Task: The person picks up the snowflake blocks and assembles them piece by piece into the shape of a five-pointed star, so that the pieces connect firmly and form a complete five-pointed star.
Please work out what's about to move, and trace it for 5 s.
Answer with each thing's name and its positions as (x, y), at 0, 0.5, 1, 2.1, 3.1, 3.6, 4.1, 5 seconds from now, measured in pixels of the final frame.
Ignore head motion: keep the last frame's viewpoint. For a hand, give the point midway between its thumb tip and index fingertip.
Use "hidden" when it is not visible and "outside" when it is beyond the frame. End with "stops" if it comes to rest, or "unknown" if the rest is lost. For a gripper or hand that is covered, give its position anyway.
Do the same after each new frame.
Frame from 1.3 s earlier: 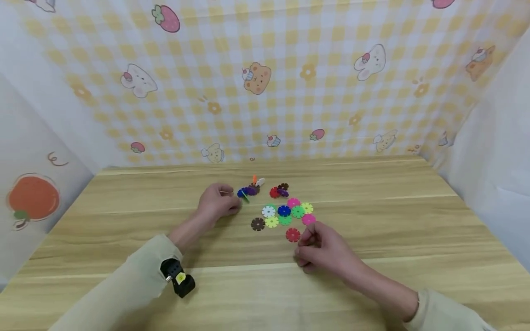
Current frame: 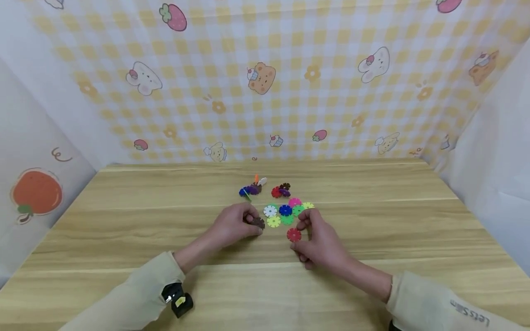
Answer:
brown snowflake block: (258, 222) (259, 224) (259, 225) (259, 226) (272, 250) (275, 264) (273, 258) (263, 260)
red snowflake block: (294, 235) (290, 235) (290, 236) (297, 233) (285, 255) (290, 268) (287, 263) (274, 260)
left hand: (257, 227) (256, 229) (257, 229) (257, 230) (272, 256) (277, 268) (276, 264) (260, 265)
right hand: (292, 234) (289, 233) (288, 226) (289, 240) (290, 259) (287, 269) (285, 262) (312, 225)

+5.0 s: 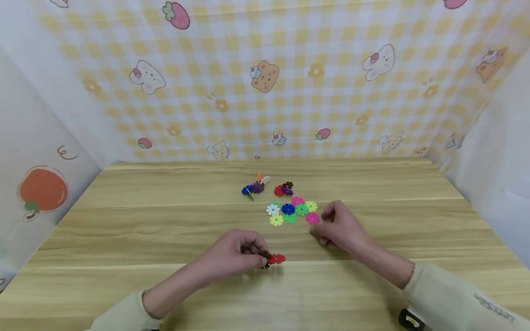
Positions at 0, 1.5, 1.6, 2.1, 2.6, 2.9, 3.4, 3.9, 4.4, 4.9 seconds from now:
brown snowflake block: (265, 259) (269, 247) (268, 246) (267, 242) (270, 248) (268, 247) (266, 244) (254, 206) (264, 198) (260, 196)
red snowflake block: (277, 259) (278, 252) (277, 252) (277, 246) (281, 254) (282, 259) (279, 255) (262, 207) (273, 199) (268, 192)
pink snowflake block: (312, 218) (284, 241) (282, 242) (282, 241) (282, 247) (282, 252) (278, 246) (261, 200) (271, 192) (263, 188)
left hand: (262, 263) (268, 252) (269, 251) (271, 249) (273, 254) (274, 257) (269, 248) (253, 207) (262, 197) (256, 198)
right hand: (315, 225) (286, 246) (287, 247) (285, 245) (284, 251) (282, 254) (281, 245) (299, 250) (300, 244) (314, 212)

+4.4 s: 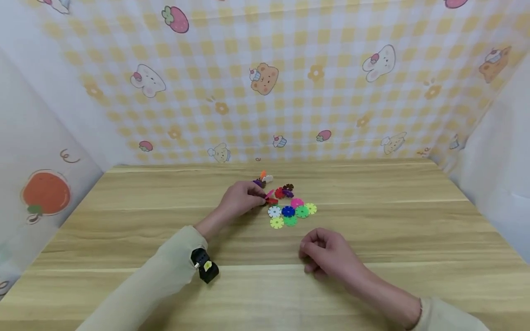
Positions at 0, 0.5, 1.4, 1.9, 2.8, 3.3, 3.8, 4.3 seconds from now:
yellow snowflake block: (277, 222) (277, 222) (276, 223) (276, 222) (268, 245) (273, 254) (274, 259) (250, 248)
yellow snowflake block: (311, 209) (311, 209) (313, 215) (316, 235) (287, 248) (286, 254) (281, 265) (263, 250)
left hand: (262, 200) (256, 200) (275, 226) (273, 226) (275, 245) (275, 258) (273, 262) (257, 248)
right hand: (300, 247) (314, 214) (307, 214) (315, 232) (289, 248) (287, 253) (281, 259) (312, 231)

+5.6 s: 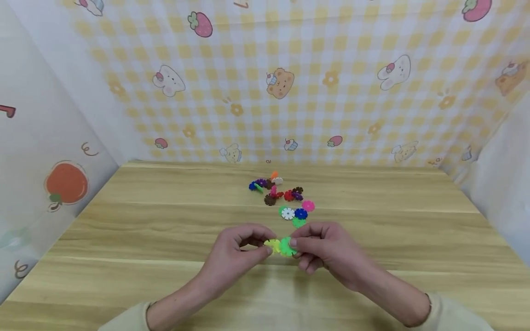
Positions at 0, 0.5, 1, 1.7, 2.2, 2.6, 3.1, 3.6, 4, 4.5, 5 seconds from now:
yellow snowflake block: (270, 245) (273, 248) (277, 250) (274, 244) (275, 254) (277, 257) (277, 253) (267, 254) (262, 254) (248, 245) (249, 244)
yellow snowflake block: (277, 247) (281, 261) (284, 260) (283, 257) (281, 266) (283, 271) (283, 267) (273, 260) (264, 255) (255, 249) (254, 248)
green snowflake block: (287, 246) (286, 253) (291, 252) (289, 251) (288, 261) (290, 265) (289, 263) (280, 260) (275, 256) (265, 246) (265, 245)
left hand: (272, 245) (274, 247) (278, 251) (276, 243) (274, 256) (278, 262) (279, 258) (278, 263) (277, 260) (265, 245) (265, 245)
right hand: (287, 246) (283, 251) (283, 249) (285, 246) (286, 261) (289, 262) (286, 261) (277, 258) (273, 253) (311, 237) (296, 212)

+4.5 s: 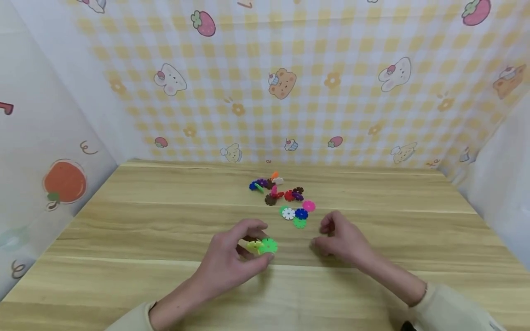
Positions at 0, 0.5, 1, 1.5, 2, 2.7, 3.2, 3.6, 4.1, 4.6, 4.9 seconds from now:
brown snowflake block: (271, 200) (271, 200) (271, 200) (271, 200) (271, 200) (271, 200) (271, 200) (271, 200) (271, 200) (271, 199) (282, 204)
yellow snowflake block: (251, 245) (252, 244) (254, 244) (258, 248) (262, 248) (261, 249) (252, 248) (249, 251) (249, 253) (247, 255) (242, 255)
green snowflake block: (268, 246) (268, 245) (271, 245) (276, 249) (277, 250) (275, 249) (266, 246) (262, 249) (262, 250) (261, 252) (255, 252)
blue snowflake block: (301, 214) (302, 212) (304, 222) (296, 246) (293, 249) (289, 249) (281, 245) (277, 247) (276, 248) (274, 250) (269, 250)
green snowflake block: (300, 222) (301, 220) (302, 218) (297, 200) stops
left hand: (267, 245) (268, 245) (271, 246) (275, 250) (276, 250) (281, 249) (272, 245) (269, 245) (268, 246) (266, 249) (262, 249)
right hand: (313, 237) (297, 212) (300, 217) (296, 247) (295, 251) (291, 252) (291, 232) (292, 210) (271, 194) (270, 193) (279, 195)

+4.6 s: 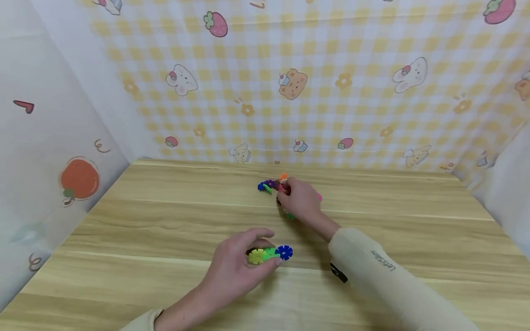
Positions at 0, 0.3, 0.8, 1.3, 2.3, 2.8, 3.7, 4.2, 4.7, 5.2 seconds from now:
brown snowflake block: (280, 200) (292, 206) (317, 246) (331, 249) (321, 253) (313, 247) (302, 238) (286, 253) (265, 248) (265, 245)
red snowflake block: (291, 198) (292, 198) (311, 238) (312, 249) (307, 251) (305, 252) (301, 249) (296, 257) (276, 251) (276, 248)
pink snowflake block: (282, 188) (291, 192) (315, 231) (320, 243) (305, 256) (296, 253) (292, 248) (290, 261) hidden hidden
yellow snowflake block: (256, 257) (250, 256) (257, 256) (258, 257) (266, 264) (262, 264) (259, 256) (275, 288) (266, 277) (262, 277)
yellow snowflake block: hidden hidden (264, 252) hidden hidden hidden hidden (290, 284) (279, 273) (274, 271)
green snowflake block: (270, 254) (264, 254) (273, 252) (271, 255) (274, 260) (270, 262) (267, 256) (283, 285) (272, 273) (267, 274)
blue snowflake block: (284, 252) (279, 251) (286, 248) (287, 253) (289, 258) (284, 258) (281, 253) (289, 264) (280, 261) (280, 261)
left hand: (275, 251) (271, 250) (282, 255) (282, 257) (284, 265) (281, 265) (280, 262) (295, 260) (276, 255) (275, 243)
right hand: (278, 194) (287, 197) (312, 232) (310, 252) (300, 258) (296, 254) (298, 249) (291, 254) (318, 215) (315, 185)

